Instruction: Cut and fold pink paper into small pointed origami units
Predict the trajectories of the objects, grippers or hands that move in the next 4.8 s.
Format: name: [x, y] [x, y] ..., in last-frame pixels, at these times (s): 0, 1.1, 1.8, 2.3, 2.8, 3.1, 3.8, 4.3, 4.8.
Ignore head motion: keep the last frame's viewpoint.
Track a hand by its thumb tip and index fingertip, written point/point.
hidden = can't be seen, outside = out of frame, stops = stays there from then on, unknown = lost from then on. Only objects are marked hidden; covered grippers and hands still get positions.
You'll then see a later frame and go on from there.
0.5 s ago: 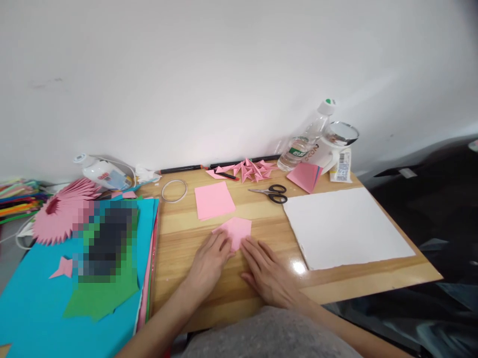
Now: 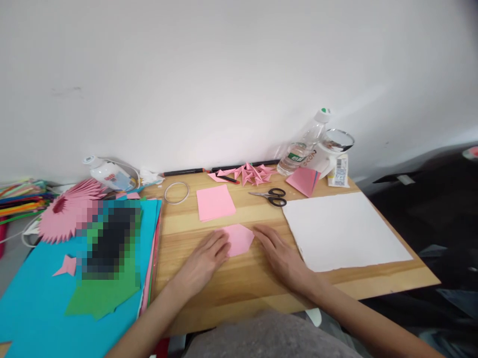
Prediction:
left hand: [226, 257]/[233, 249] [222, 255]/[230, 247] [221, 257]/[230, 249] [224, 259]/[231, 244] [225, 258]/[231, 242] [222, 257]/[231, 246] [222, 252]/[229, 242] stops
right hand: [267, 248]/[253, 233] [241, 271]/[237, 265] [238, 258]/[237, 262] [238, 248]/[236, 252] [238, 284]/[229, 267] [231, 293]/[229, 262] [230, 287]/[229, 252] [231, 282]/[229, 248] [232, 282]/[228, 247]

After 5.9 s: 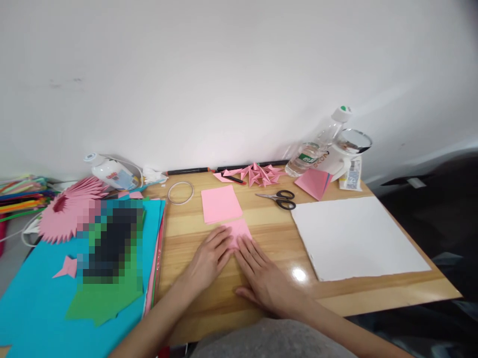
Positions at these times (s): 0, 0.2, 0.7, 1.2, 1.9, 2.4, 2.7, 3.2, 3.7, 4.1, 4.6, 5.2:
left hand: [231, 250]/[237, 242] [234, 250]/[240, 241] [228, 251]/[245, 241] [226, 252]/[246, 240] [231, 250]/[240, 240] [234, 266]/[238, 254] [235, 274]/[239, 258] [216, 248]/[217, 231] [236, 235]/[232, 219] [228, 223]/[231, 224] [228, 225]/[231, 233] [229, 235]/[226, 231]
right hand: [237, 289]/[234, 251] [239, 285]/[235, 249] [254, 270]/[244, 248] [260, 262]/[250, 244] [257, 252]/[251, 242] [253, 259]/[240, 250] [246, 265]/[238, 258] [241, 260]/[238, 256] [243, 235]/[238, 234] [242, 223]/[234, 222] [236, 230]/[229, 235] [235, 236]/[231, 234]

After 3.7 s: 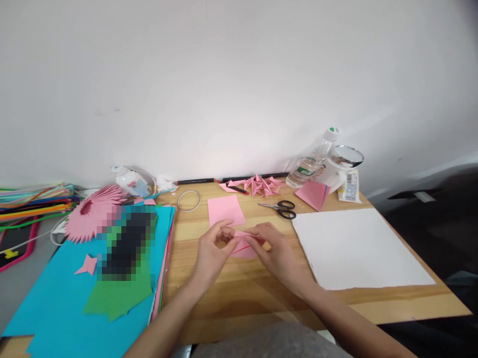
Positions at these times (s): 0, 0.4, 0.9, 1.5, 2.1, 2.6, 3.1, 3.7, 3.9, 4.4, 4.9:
left hand: [239, 238]/[236, 225] [232, 225]/[235, 227] [232, 226]/[235, 234] [233, 239]/[231, 236] [233, 258]/[239, 254] [234, 257]/[239, 253] [230, 256]/[236, 248] [229, 254]/[234, 251] [229, 253]/[233, 252] stops
right hand: [245, 238]/[241, 238] [244, 225]/[237, 225] [239, 231]/[233, 236] [238, 240]/[235, 238] [249, 268]/[239, 262] [245, 260]/[242, 261] [242, 248]/[240, 249] stops

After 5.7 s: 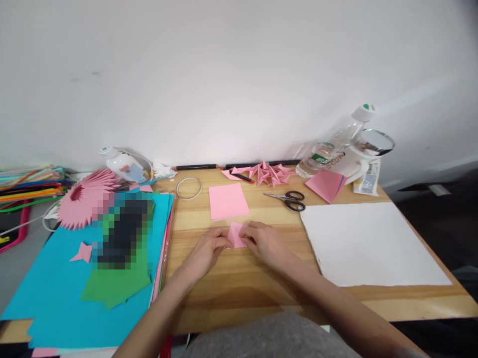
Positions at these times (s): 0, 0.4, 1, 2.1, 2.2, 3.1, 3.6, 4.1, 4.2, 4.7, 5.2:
pink origami paper piece: [237, 236] [236, 235] [236, 236] [237, 236] [237, 235] [240, 235] [241, 234] [241, 236] [242, 235] [251, 245] [247, 244]
left hand: [229, 243]/[238, 254] [229, 244]/[238, 253] [229, 245]/[239, 256] [232, 273]/[241, 254] [233, 272]/[240, 255] [246, 260]/[245, 246] [248, 264]/[243, 249] [246, 264]/[243, 246] [246, 264]/[244, 246] [240, 260]/[247, 252] [236, 257]/[243, 249]
right hand: [245, 238]/[242, 242] [247, 238]/[241, 243] [247, 238]/[241, 243] [247, 238]/[241, 241] [246, 238]/[242, 241] [252, 243]/[249, 237] [257, 258]/[244, 250] [270, 259]/[251, 250] [271, 260]/[252, 251] [254, 243]/[245, 240] [253, 247]/[240, 239]

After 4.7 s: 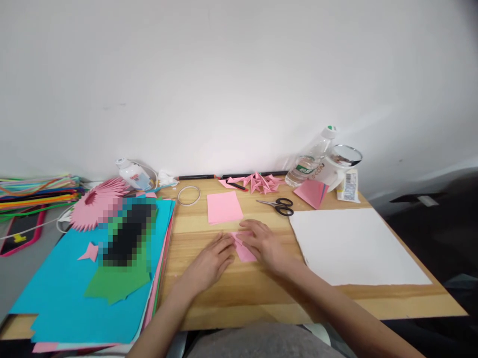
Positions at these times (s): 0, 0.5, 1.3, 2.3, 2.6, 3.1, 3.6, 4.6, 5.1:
pink origami paper piece: [243, 246] [241, 246] [244, 246] [243, 230] [243, 229] [242, 230] [241, 244] [242, 249] [241, 250]
left hand: [233, 259]/[240, 253] [230, 257]/[237, 251] [236, 234]/[234, 231] [235, 222]/[233, 228] [233, 219]/[231, 226] [229, 216]/[228, 228] [232, 236]/[231, 238] [235, 250]/[241, 244] [235, 252]/[239, 246]
right hand: [247, 243]/[239, 241] [246, 249]/[234, 241] [245, 242]/[241, 229] [235, 228]/[241, 222] [235, 227]/[242, 222] [235, 226]/[241, 222] [241, 234]/[241, 232] [247, 242]/[239, 240] [251, 255]/[234, 245]

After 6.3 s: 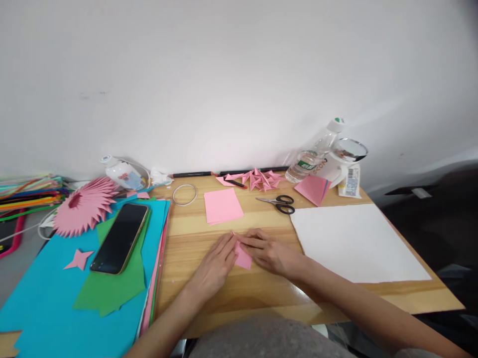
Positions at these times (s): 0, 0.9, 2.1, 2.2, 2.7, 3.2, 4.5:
right hand: [250, 256]/[238, 253] [248, 253]/[239, 249] [242, 243]/[231, 237] [242, 243]/[232, 237] [237, 237]/[236, 241] [235, 239]/[238, 243] [259, 249]/[247, 260]

